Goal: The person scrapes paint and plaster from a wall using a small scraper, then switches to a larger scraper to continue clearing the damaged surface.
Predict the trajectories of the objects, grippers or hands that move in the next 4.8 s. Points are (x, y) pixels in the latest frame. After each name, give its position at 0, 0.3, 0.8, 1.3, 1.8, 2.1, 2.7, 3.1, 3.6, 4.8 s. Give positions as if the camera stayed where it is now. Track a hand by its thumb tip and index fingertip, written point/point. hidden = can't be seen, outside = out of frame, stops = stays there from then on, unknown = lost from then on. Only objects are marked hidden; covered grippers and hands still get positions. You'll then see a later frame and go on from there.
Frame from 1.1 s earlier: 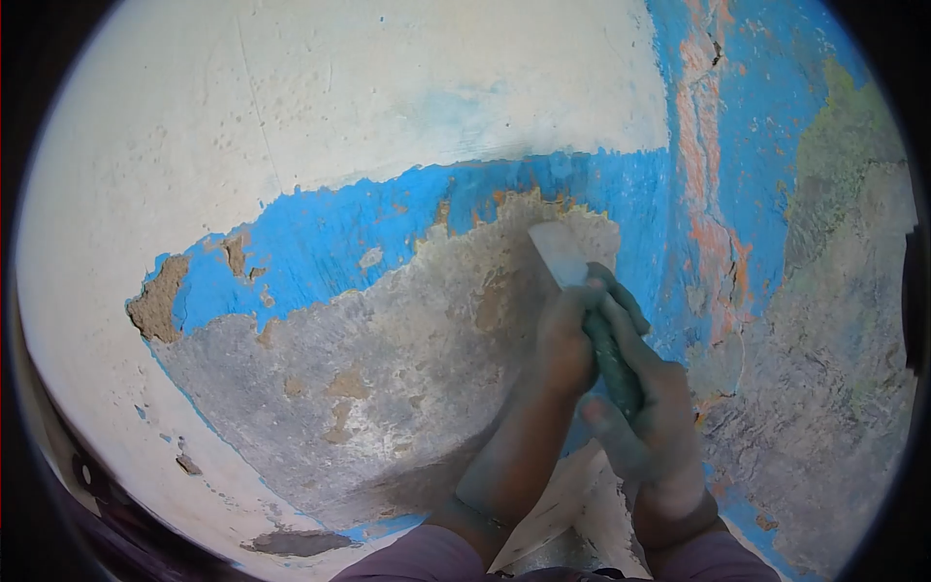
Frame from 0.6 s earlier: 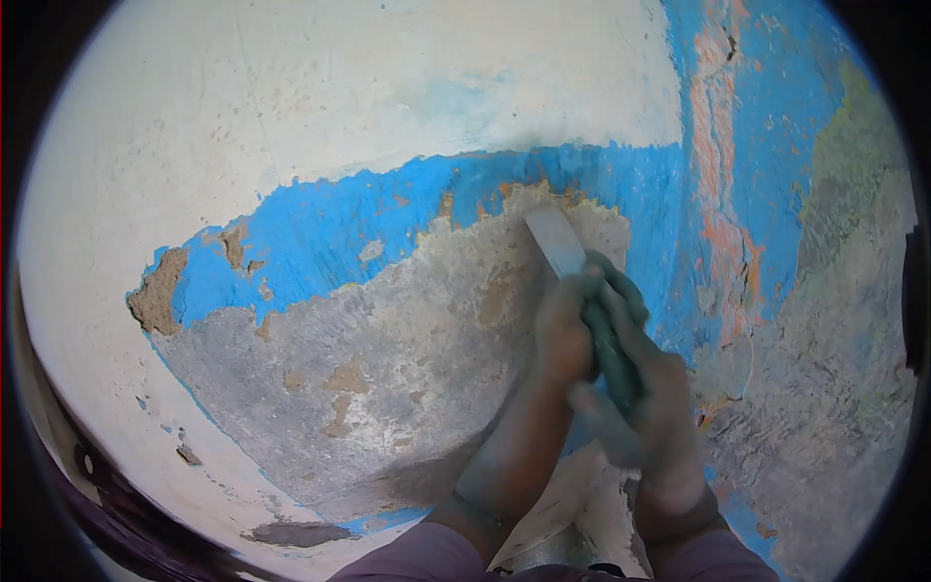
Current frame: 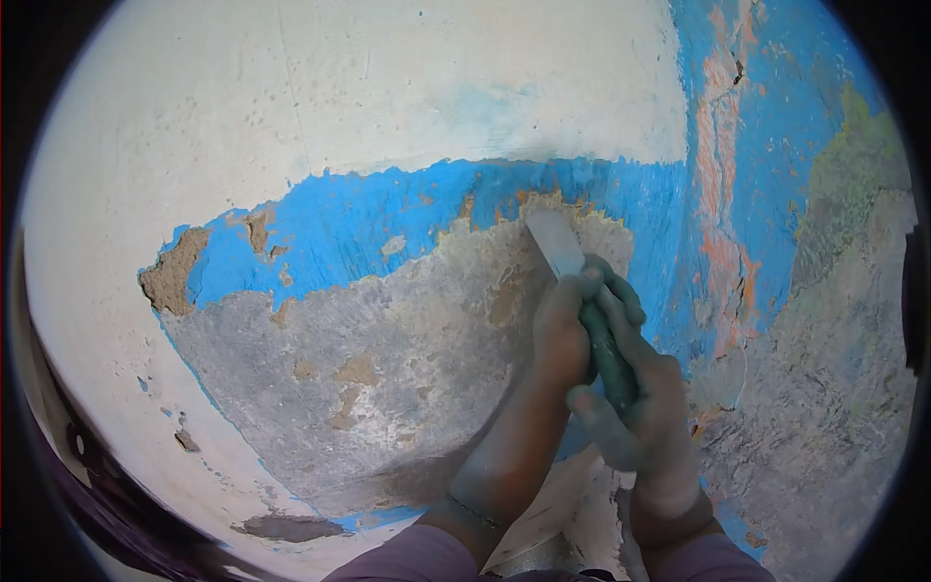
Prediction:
metal scraper with green handle: (588, 306) (589, 306) (585, 322) (584, 323) (573, 314) (579, 316) (568, 302) (567, 304) (561, 301) (548, 325)
left hand: (586, 269)/(604, 275) (588, 267)/(607, 273) (581, 280)/(602, 289) (578, 284)/(604, 297) (570, 278)/(593, 294) (584, 278)/(600, 296) (568, 266)/(589, 282) (555, 251)/(570, 270) (565, 247)/(578, 268) (545, 266)/(561, 307)
right hand: (569, 388)/(609, 294) (571, 383)/(604, 291) (580, 414)/(606, 315) (594, 416)/(606, 326) (576, 411)/(595, 315) (584, 421)/(602, 326) (561, 381)/(581, 304) (559, 398)/(585, 309) (544, 379)/(576, 292) (538, 407)/(563, 317)

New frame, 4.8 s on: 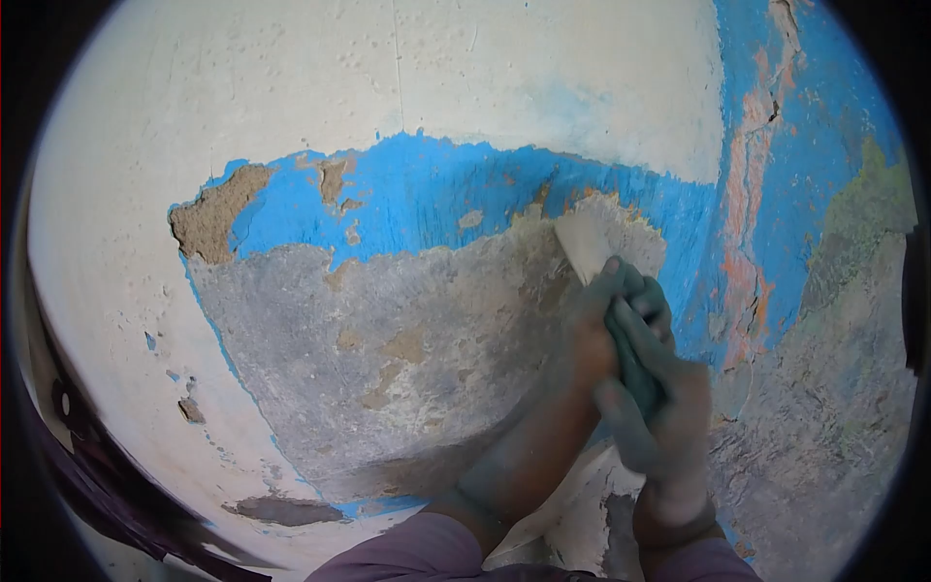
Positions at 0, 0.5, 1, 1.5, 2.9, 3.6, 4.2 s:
metal scraper with green handle: (614, 313) (631, 318) (630, 304) (620, 373) (622, 308) (613, 291) (616, 299)
left hand: (613, 259)/(625, 298) (630, 256)/(638, 295) (627, 249)/(638, 288) (630, 333)/(645, 340) (630, 290)/(628, 282) (614, 257)/(611, 252) (628, 267)/(624, 259)
right hand: (600, 390)/(629, 306) (622, 401)/(642, 316) (614, 374)/(639, 300) (653, 414)/(609, 432) (631, 370)/(630, 340) (620, 364)/(625, 340) (628, 362)/(629, 329)

